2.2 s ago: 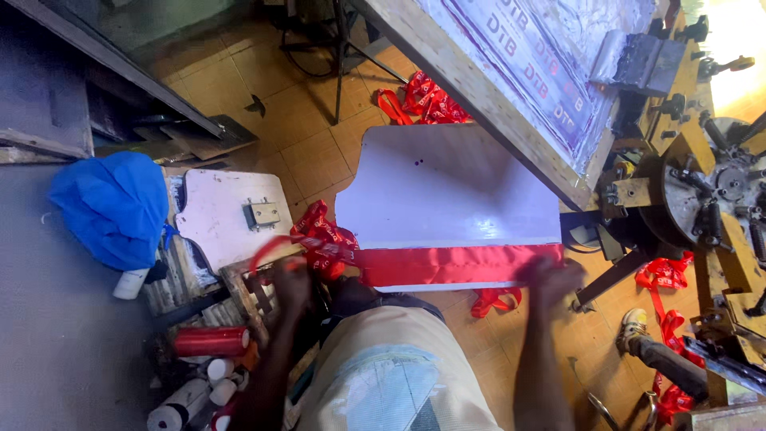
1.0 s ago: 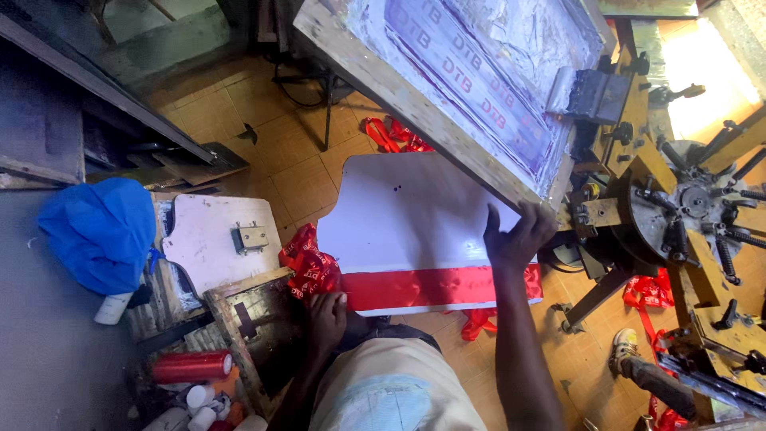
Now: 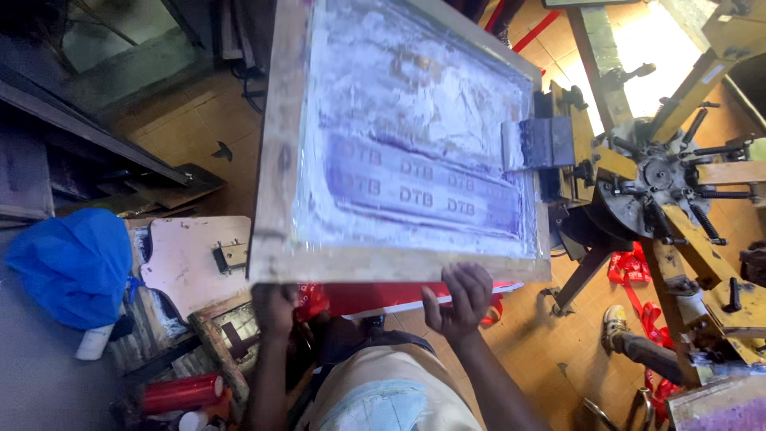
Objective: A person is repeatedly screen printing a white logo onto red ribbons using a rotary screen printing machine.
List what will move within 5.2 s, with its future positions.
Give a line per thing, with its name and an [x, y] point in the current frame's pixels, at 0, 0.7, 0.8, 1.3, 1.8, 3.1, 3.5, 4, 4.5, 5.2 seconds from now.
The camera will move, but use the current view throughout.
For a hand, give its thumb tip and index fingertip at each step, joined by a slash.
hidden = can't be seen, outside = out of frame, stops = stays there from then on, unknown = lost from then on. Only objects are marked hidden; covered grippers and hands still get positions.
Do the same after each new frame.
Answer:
wooden printing screen with DTB stencil: [407, 144] [398, 234] [398, 243] [401, 246] [401, 243] [393, 236] [395, 239] [401, 233] stops
ink-stained squeegee: [539, 144] [506, 196] [497, 207] [449, 208] [400, 203] [462, 237] [416, 241] [266, 247] [436, 242] [315, 235]
left hand: [278, 272]/[295, 274] [284, 306]/[287, 305] [287, 316]/[289, 314] [295, 309]/[295, 306] [299, 307]/[302, 312] [299, 297]/[301, 308] [297, 300]/[285, 300] [311, 301]/[307, 284] [306, 298]/[301, 293] [302, 295]/[304, 297]
right hand: [427, 287]/[444, 272] [525, 198]/[540, 203] [519, 198]/[541, 201] [454, 213]/[464, 212] [418, 214]/[417, 205] [492, 259]/[499, 257] [460, 272]/[471, 271] [312, 299]/[327, 282] [482, 263]/[497, 261] [394, 284]/[403, 277]

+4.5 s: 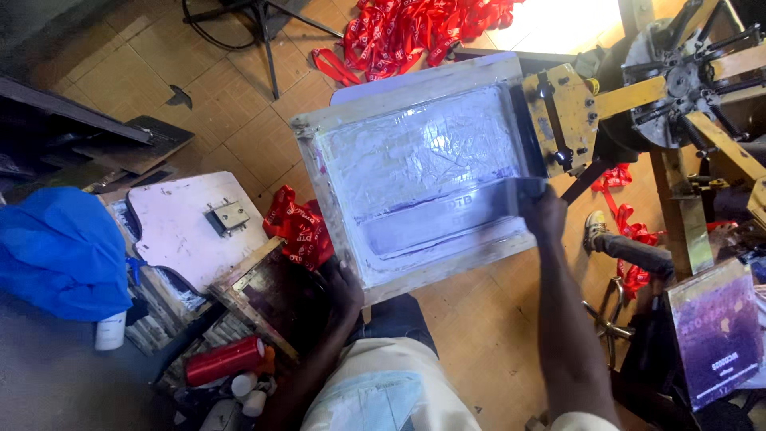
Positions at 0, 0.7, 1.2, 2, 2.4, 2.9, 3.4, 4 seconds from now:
wooden printing screen with DTB stencil: [425, 176] [423, 175] [417, 179] [434, 190] [448, 190] [512, 164] [620, 169] [547, 110]
ink-stained squeegee: [524, 195] [432, 222] [351, 249] [509, 151] outside stops
left hand: [342, 260]/[333, 255] [340, 258]/[339, 259] [353, 271]/[349, 269] [344, 266]/[341, 261] [346, 272]/[352, 275] [348, 264]/[359, 274] [362, 264]/[368, 263] [371, 262]/[377, 266]
right hand: [523, 197]/[535, 192] [438, 232]/[444, 223] [348, 259]/[361, 245] [510, 150]/[520, 142] [495, 215]/[501, 208] [523, 283]/[527, 282] [549, 249]/[552, 248] [536, 220]/[541, 218]

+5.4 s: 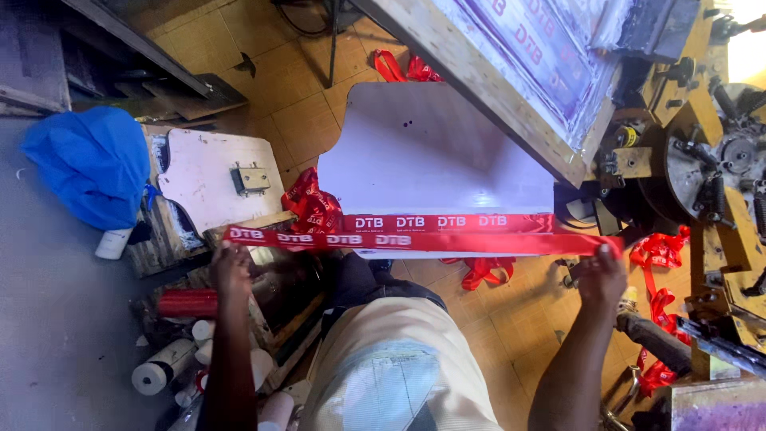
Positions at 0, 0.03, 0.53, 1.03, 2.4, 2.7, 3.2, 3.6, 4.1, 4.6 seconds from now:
red ribbon strip: [421, 242] [417, 241] [382, 238] [377, 241] [379, 243] [378, 243] [379, 243] [379, 242] [377, 240] [399, 245]
left hand: [232, 237]/[233, 234] [228, 235]/[232, 237] [198, 236]/[204, 237] [188, 241]/[197, 238] [220, 255]/[206, 240] [211, 251]/[198, 244] [207, 250]/[200, 243] [208, 249]/[205, 243] [208, 248]/[209, 244] [365, 252]/[370, 236]
right hand: [595, 247]/[598, 244] [581, 249]/[586, 244] [551, 252]/[554, 252] [553, 244]/[556, 253] [557, 243]/[560, 254] [557, 239]/[562, 251] [558, 239]/[563, 255] [558, 240]/[562, 255] [555, 239]/[562, 254] [433, 256]/[439, 245]

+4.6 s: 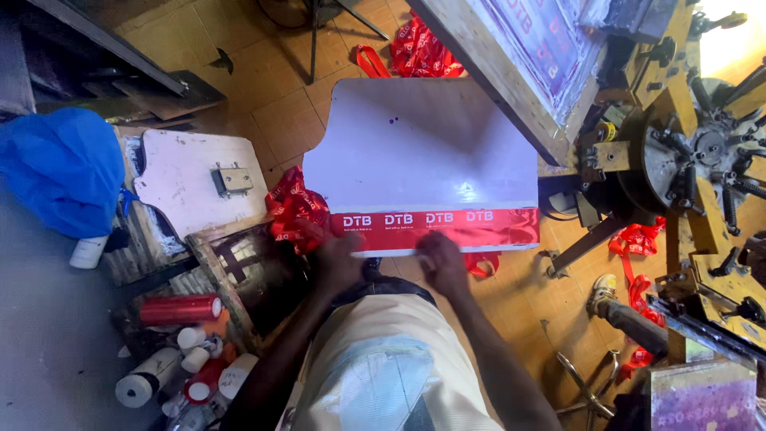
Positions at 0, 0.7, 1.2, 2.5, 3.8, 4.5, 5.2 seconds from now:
red ribbon strip: [433, 219] [433, 219] [436, 223] [389, 231] [359, 232] [357, 232] [381, 231]
left hand: [352, 253]/[356, 238] [314, 221]/[327, 234] [323, 227]/[325, 239] [182, 234]/[189, 233] [165, 243]/[162, 239] [160, 240]/[165, 243] [373, 250]/[372, 234]
right hand: [420, 256]/[426, 244] [547, 219]/[531, 231] [545, 215]/[537, 215] [574, 225]/[574, 229] [543, 223]/[547, 236] [540, 222]/[545, 237] [399, 247]/[403, 243]

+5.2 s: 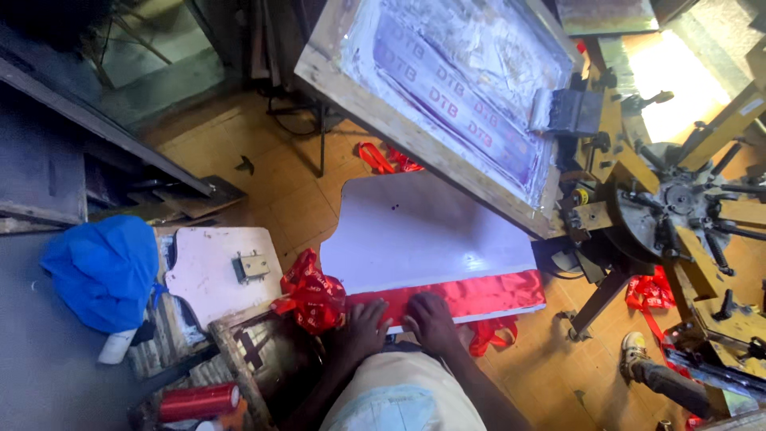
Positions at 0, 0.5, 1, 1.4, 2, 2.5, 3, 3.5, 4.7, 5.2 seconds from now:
wooden printing screen with DTB stencil: [452, 86] [452, 86] [454, 75] [443, 115] [442, 220] [420, 270] [413, 265] [415, 262] [410, 255] [409, 252]
ink-stained squeegee: [567, 111] [567, 111] [567, 111] [567, 111] [567, 111] [526, 230] [498, 252] [442, 286] [340, 298] [506, 283]
left hand: [384, 319]/[382, 303] [341, 321]/[338, 310] [375, 341]/[374, 347] [330, 324]/[341, 330] [323, 304]/[327, 300] [320, 347]/[316, 327] [321, 337]/[321, 337] [323, 327]/[322, 330] [317, 323]/[329, 321] [324, 328]/[330, 334]
right hand: [408, 312]/[412, 309] [498, 268]/[500, 264] [509, 215]/[510, 210] [481, 264]/[494, 256] [485, 356]/[487, 353] [536, 217]/[550, 223] [502, 253]/[507, 246] [456, 298]/[456, 282] [358, 308]/[364, 299] [512, 284]/[528, 283]

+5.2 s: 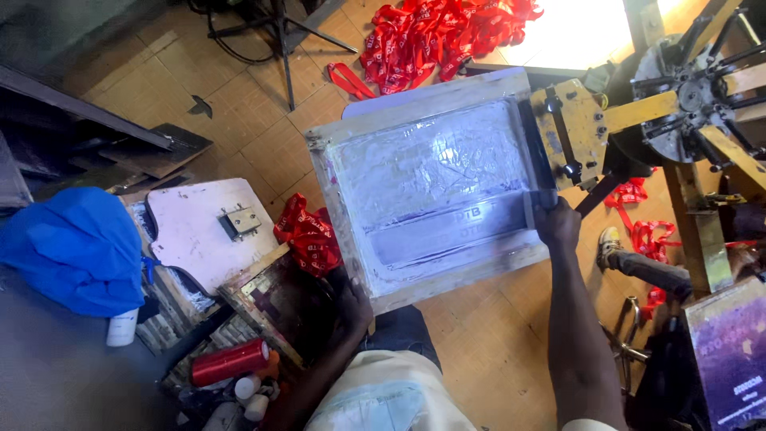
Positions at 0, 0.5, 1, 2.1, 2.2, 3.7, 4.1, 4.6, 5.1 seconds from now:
wooden printing screen with DTB stencil: [433, 188] [435, 185] [434, 185] [437, 194] [441, 192] [499, 108] [485, 100] [472, 62] [472, 62]
ink-stained squeegee: [539, 207] [418, 231] [372, 245] [545, 153] [545, 153] hidden hidden hidden hidden
red ribbon strip: [484, 256] [484, 256] [484, 256] [484, 256] [484, 256] [484, 256] [484, 256] [484, 256] [504, 248]
left hand: [354, 277]/[358, 281] [353, 274]/[357, 279] [357, 276]/[357, 285] [353, 281]/[354, 283] [357, 286]/[363, 290] [372, 269]/[379, 268] [373, 270]/[377, 267] [378, 269]/[380, 267] [380, 268]/[379, 265]
right hand: [536, 205]/[550, 202] [428, 244]/[433, 232] [383, 251]/[388, 237] [481, 236]/[488, 226] [473, 268]/[478, 265] [539, 237]/[538, 230] [574, 229]/[576, 219] [559, 219]/[571, 215] [574, 202]/[569, 201]

